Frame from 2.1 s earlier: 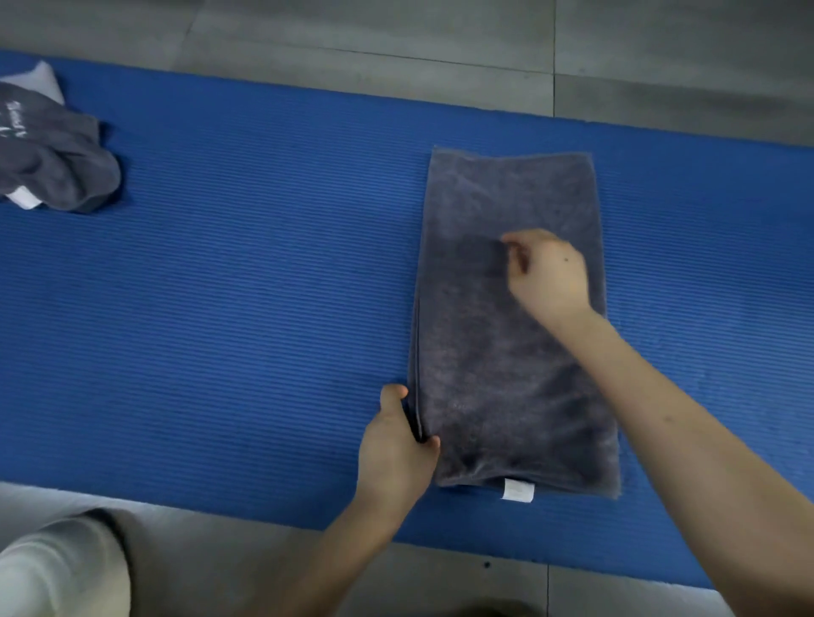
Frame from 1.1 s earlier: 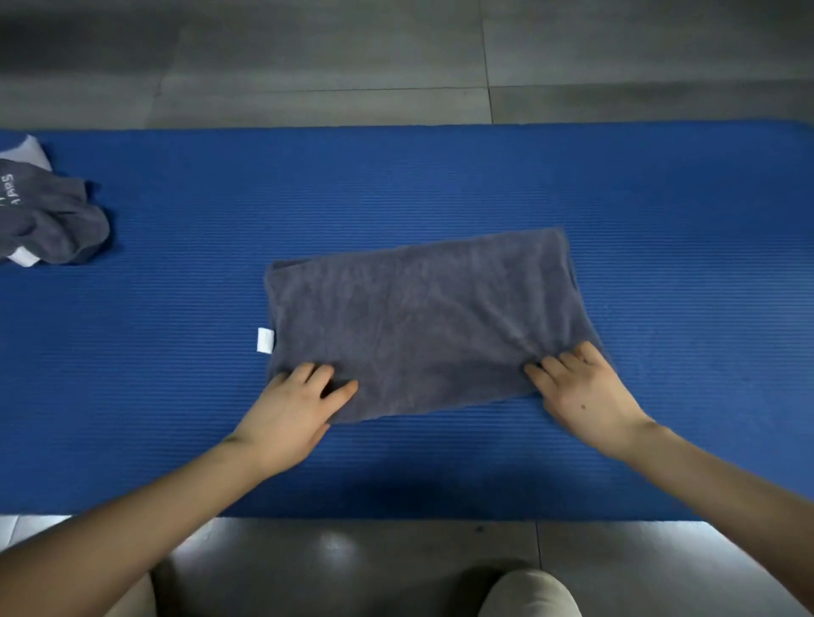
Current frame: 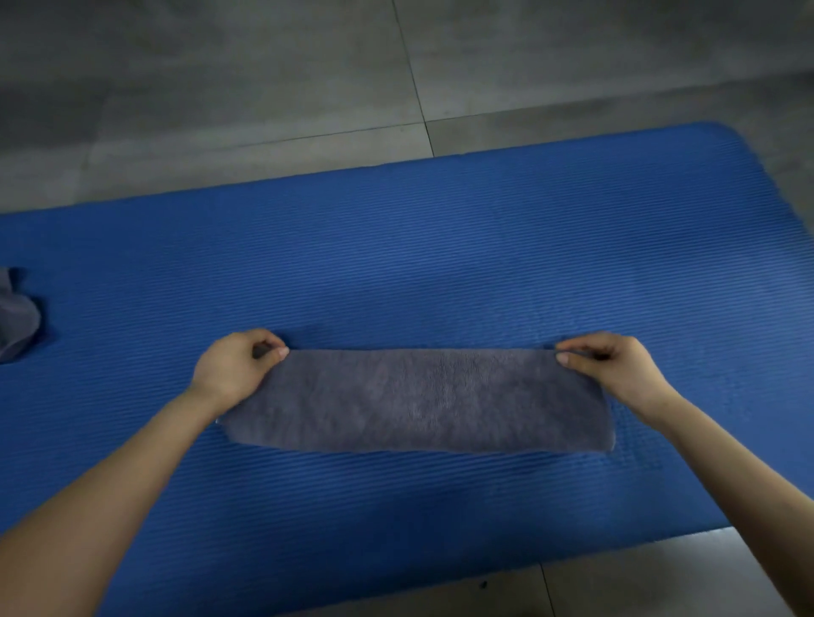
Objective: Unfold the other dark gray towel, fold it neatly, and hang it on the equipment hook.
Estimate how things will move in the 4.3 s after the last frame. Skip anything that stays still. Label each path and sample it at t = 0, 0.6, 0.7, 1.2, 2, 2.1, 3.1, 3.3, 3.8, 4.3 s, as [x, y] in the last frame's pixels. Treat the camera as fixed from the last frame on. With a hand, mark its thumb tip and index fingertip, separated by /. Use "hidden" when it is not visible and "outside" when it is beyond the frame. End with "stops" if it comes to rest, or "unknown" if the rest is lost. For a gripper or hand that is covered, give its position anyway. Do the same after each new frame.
dark gray towel: [420, 399] [419, 387] [420, 384] [437, 359] [485, 341] [486, 344] [438, 338] [422, 372] hidden hidden
left hand: [286, 347]/[286, 349] [438, 459]/[426, 418] [437, 455]/[425, 415] [455, 320]/[443, 262] [466, 260]/[442, 202] [464, 259]/[446, 199] [412, 338]/[402, 315] [400, 413]/[405, 342] unknown
right hand: [552, 358]/[552, 351] [473, 439]/[462, 412] [479, 421]/[462, 410] [510, 300]/[527, 284] [517, 311]/[640, 239] [516, 305]/[628, 222] [444, 345]/[450, 321] [423, 389]/[433, 356] unknown

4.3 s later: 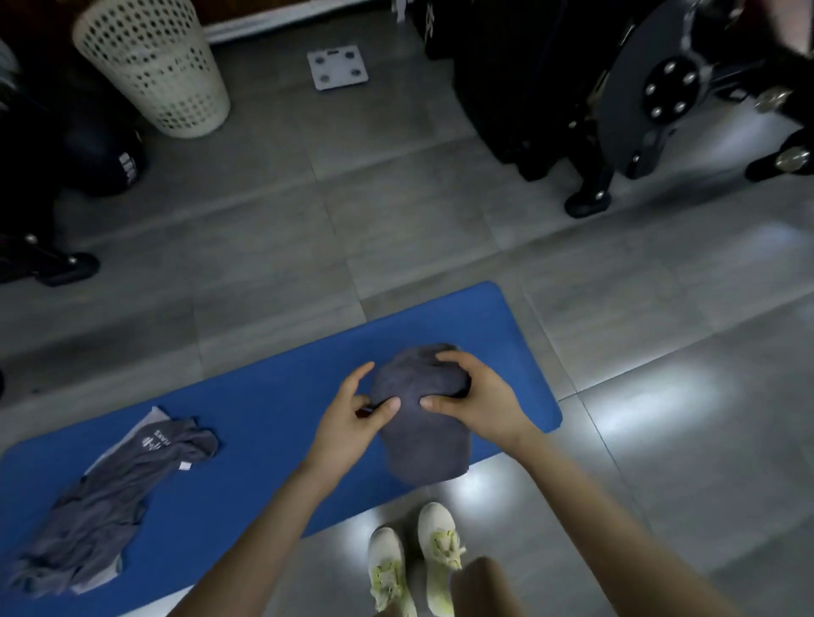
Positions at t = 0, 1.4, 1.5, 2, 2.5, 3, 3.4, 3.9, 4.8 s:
dark gray towel: [424, 410] outside outside outside outside outside outside stops
left hand: [400, 400]/[375, 361] outside outside outside outside outside outside outside outside
right hand: [420, 398]/[432, 352] outside outside outside outside outside outside outside outside

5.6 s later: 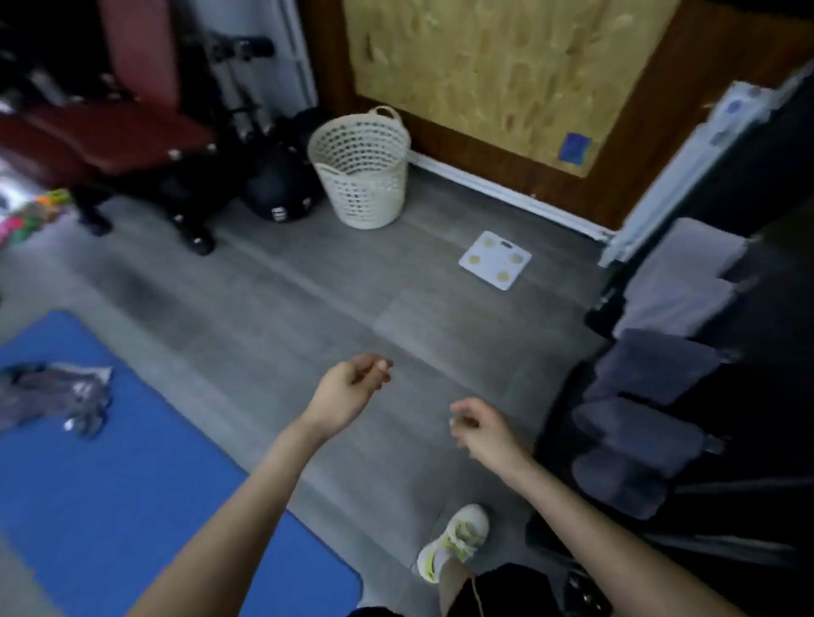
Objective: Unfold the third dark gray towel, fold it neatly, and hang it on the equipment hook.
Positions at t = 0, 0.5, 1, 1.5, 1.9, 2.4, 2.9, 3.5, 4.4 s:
left hand: [383, 363]/[393, 368] outside outside outside outside outside outside outside [41, 430]/[42, 425]
right hand: [452, 426]/[448, 416] [230, 608]/[243, 612] outside outside outside outside outside outside [86, 436]/[93, 431]

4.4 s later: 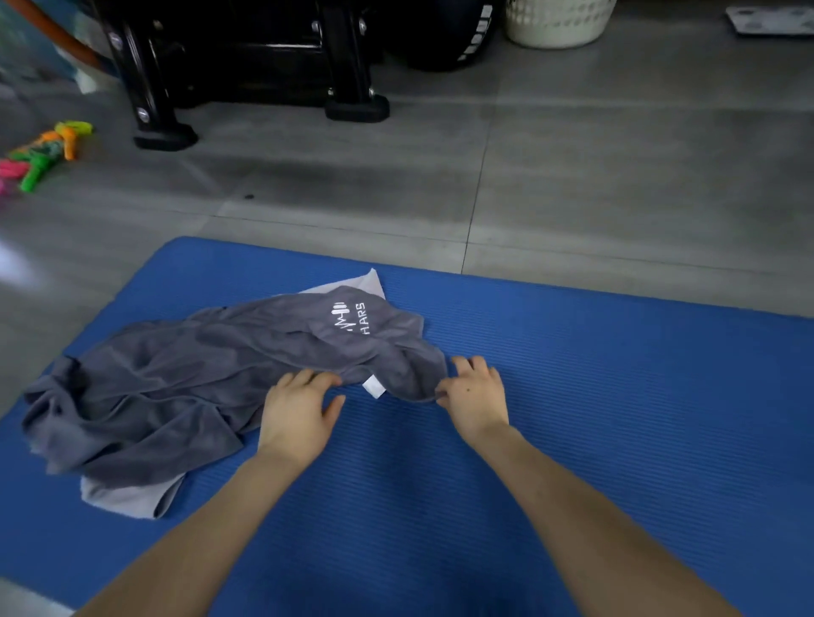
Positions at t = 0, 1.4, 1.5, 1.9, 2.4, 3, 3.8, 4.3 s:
dark gray towel with white logo: [235, 369] outside outside [779, 578] [640, 513] [662, 504] outside [648, 467]
left hand: [334, 405]/[333, 390] outside outside outside [538, 502]/[527, 475] [518, 463]/[511, 457] unknown
right hand: [440, 388]/[435, 380] outside outside outside [786, 544]/[782, 505] outside unknown

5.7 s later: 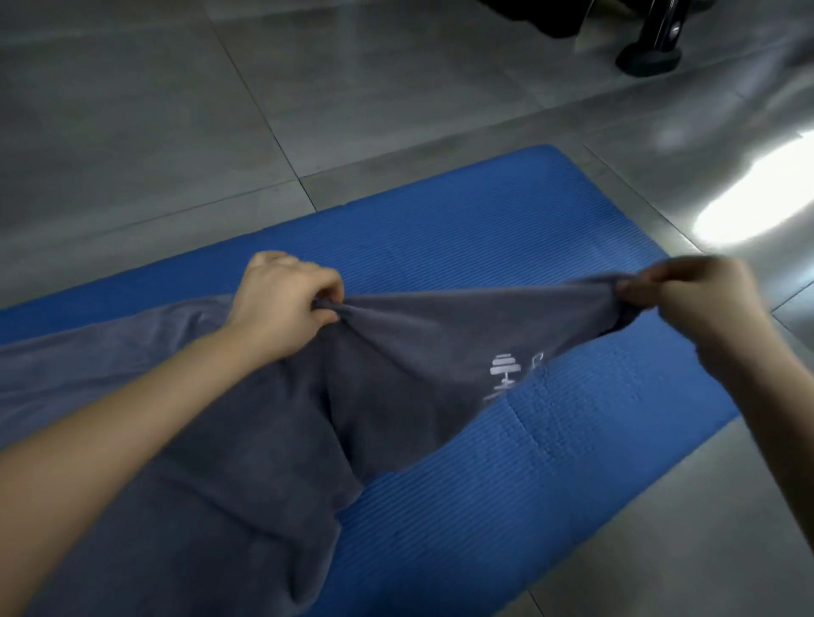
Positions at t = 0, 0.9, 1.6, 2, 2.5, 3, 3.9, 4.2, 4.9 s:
dark gray towel with white logo: [267, 426] [277, 356] [276, 389] [259, 401] [248, 436] [242, 457] [167, 517] [165, 513] [237, 435]
left hand: [331, 312]/[329, 302] [339, 453]/[336, 437] [215, 539]/[218, 515] outside outside outside outside outside [305, 480]/[311, 457]
right hand: [610, 287]/[626, 294] [554, 334]/[549, 340] [433, 450]/[437, 445] [377, 505]/[365, 479] [391, 528]/[384, 543] outside outside outside [542, 424]/[541, 428]

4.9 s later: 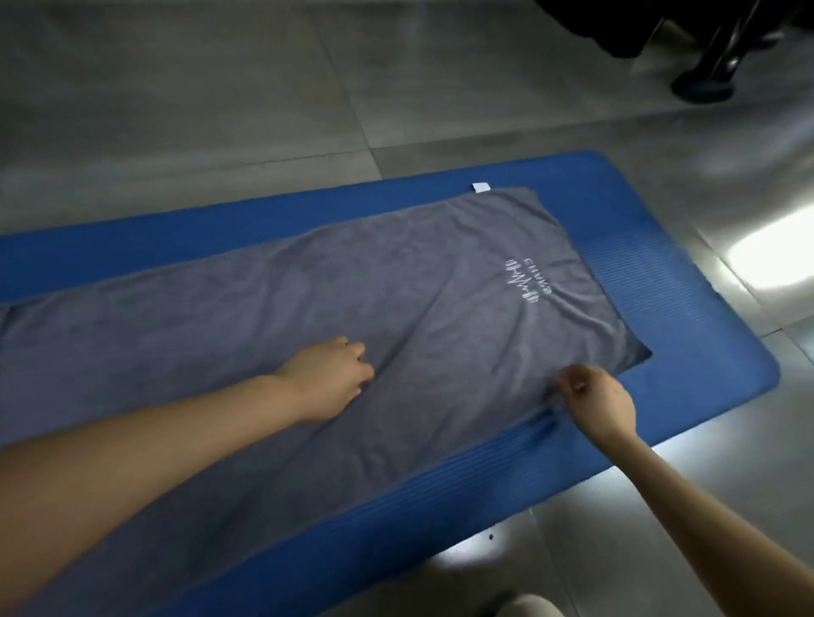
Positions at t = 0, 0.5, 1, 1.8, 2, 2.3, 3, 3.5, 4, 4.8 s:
dark gray towel with white logo: [318, 337] [404, 321] [383, 335] [223, 409] [223, 409] [213, 411] [230, 404] [188, 413] [53, 474] [140, 461]
left hand: [369, 380]/[371, 368] [477, 409]/[487, 389] [467, 358]/[471, 357] [231, 431]/[237, 430] [237, 420]/[241, 418] [265, 404]/[262, 400] [290, 410]/[289, 420] [259, 422]/[238, 418] outside outside
right hand: [563, 380]/[561, 385] [649, 353]/[647, 366] [603, 297]/[608, 302] [312, 350]/[315, 343] [307, 258]/[319, 241] [327, 244]/[333, 229] [355, 298]/[378, 305] [350, 233]/[346, 231] outside outside

